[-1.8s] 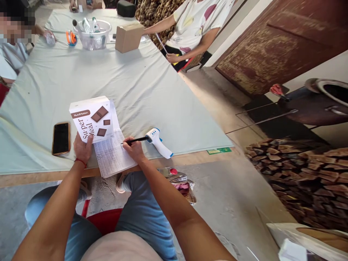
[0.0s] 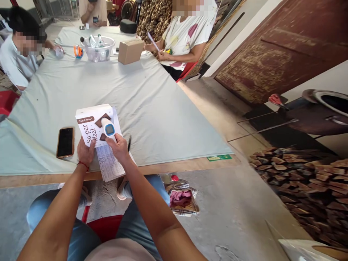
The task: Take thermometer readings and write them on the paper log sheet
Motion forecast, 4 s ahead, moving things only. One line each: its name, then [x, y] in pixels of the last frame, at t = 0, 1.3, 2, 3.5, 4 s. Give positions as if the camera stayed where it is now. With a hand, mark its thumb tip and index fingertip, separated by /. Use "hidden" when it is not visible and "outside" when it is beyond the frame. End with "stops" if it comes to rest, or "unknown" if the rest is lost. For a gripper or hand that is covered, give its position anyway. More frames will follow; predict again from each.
black pen: [129, 143] [129, 143] [127, 152] [140, 146] [140, 146]
white and blue infrared thermometer: [109, 130] [158, 144] [161, 147] stops
right hand: [106, 137]/[106, 139] [155, 151]/[160, 145] [136, 150]/[133, 151] [129, 147]/[130, 149] [129, 147]/[130, 149]

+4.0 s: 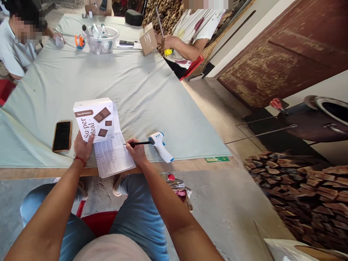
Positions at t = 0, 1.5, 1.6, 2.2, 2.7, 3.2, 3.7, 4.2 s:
black pen: [139, 144] [139, 143] [139, 143] [140, 144] [120, 140] stops
white and blue infrared thermometer: [160, 145] [160, 145] [160, 145] [160, 145] [160, 145] [154, 143] [106, 142] [106, 142]
right hand: [127, 144]/[128, 145] [128, 144]/[128, 146] [129, 144]/[129, 146] [129, 143]/[129, 145] [140, 145]/[134, 134] [150, 149]/[153, 145] [101, 148]/[104, 152] [101, 146]/[103, 151]

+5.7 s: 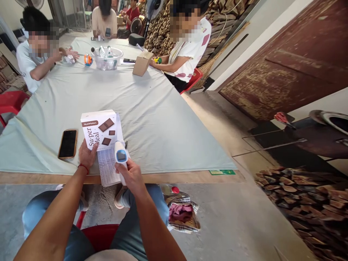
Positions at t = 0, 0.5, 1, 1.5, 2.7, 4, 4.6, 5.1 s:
black pen: [126, 145] [126, 145] [122, 157] [119, 162] [126, 161] [128, 149] [132, 159] [130, 159]
white and blue infrared thermometer: [121, 154] [163, 148] [165, 154] stops
right hand: [117, 161]/[116, 164] [161, 153]/[166, 150] [131, 154]/[124, 149] [129, 156]/[125, 156] [117, 158]/[117, 158] [124, 146]/[123, 148] [126, 156]/[126, 158] [124, 157]/[124, 159]

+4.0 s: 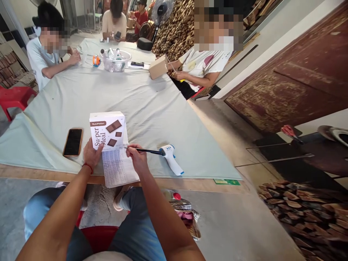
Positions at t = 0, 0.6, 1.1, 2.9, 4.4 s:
black pen: [143, 150] [142, 161] [139, 160] [147, 160] [140, 161]
right hand: [129, 148]/[128, 149] [130, 157]/[130, 160] [128, 158]/[128, 160] [136, 155]/[134, 156] [129, 159]/[129, 162]

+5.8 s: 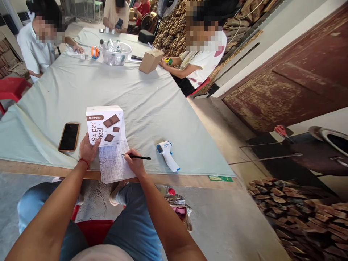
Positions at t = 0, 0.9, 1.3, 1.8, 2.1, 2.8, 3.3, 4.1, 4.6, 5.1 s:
white and blue infrared thermometer: [167, 154] [167, 154] [167, 154] [145, 144] [120, 144] [110, 147] [122, 150] [146, 155] [174, 152] [158, 146]
right hand: [126, 154]/[126, 157] [133, 151]/[132, 151] [152, 153]/[152, 144] [139, 151]/[140, 153] [115, 151]/[116, 156] [107, 154]/[107, 153] unknown

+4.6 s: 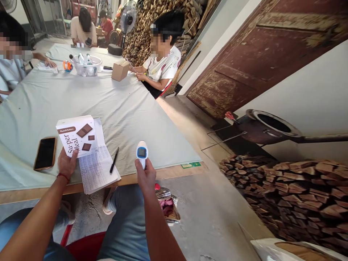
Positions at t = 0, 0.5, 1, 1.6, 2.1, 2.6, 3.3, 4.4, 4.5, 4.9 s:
white and blue infrared thermometer: [142, 154] [136, 149] [138, 154] stops
right hand: [136, 159]/[135, 160] [134, 155]/[137, 151] [119, 155]/[113, 150] [123, 157]/[121, 157] [112, 159]/[113, 159] [111, 160]/[112, 162] stops

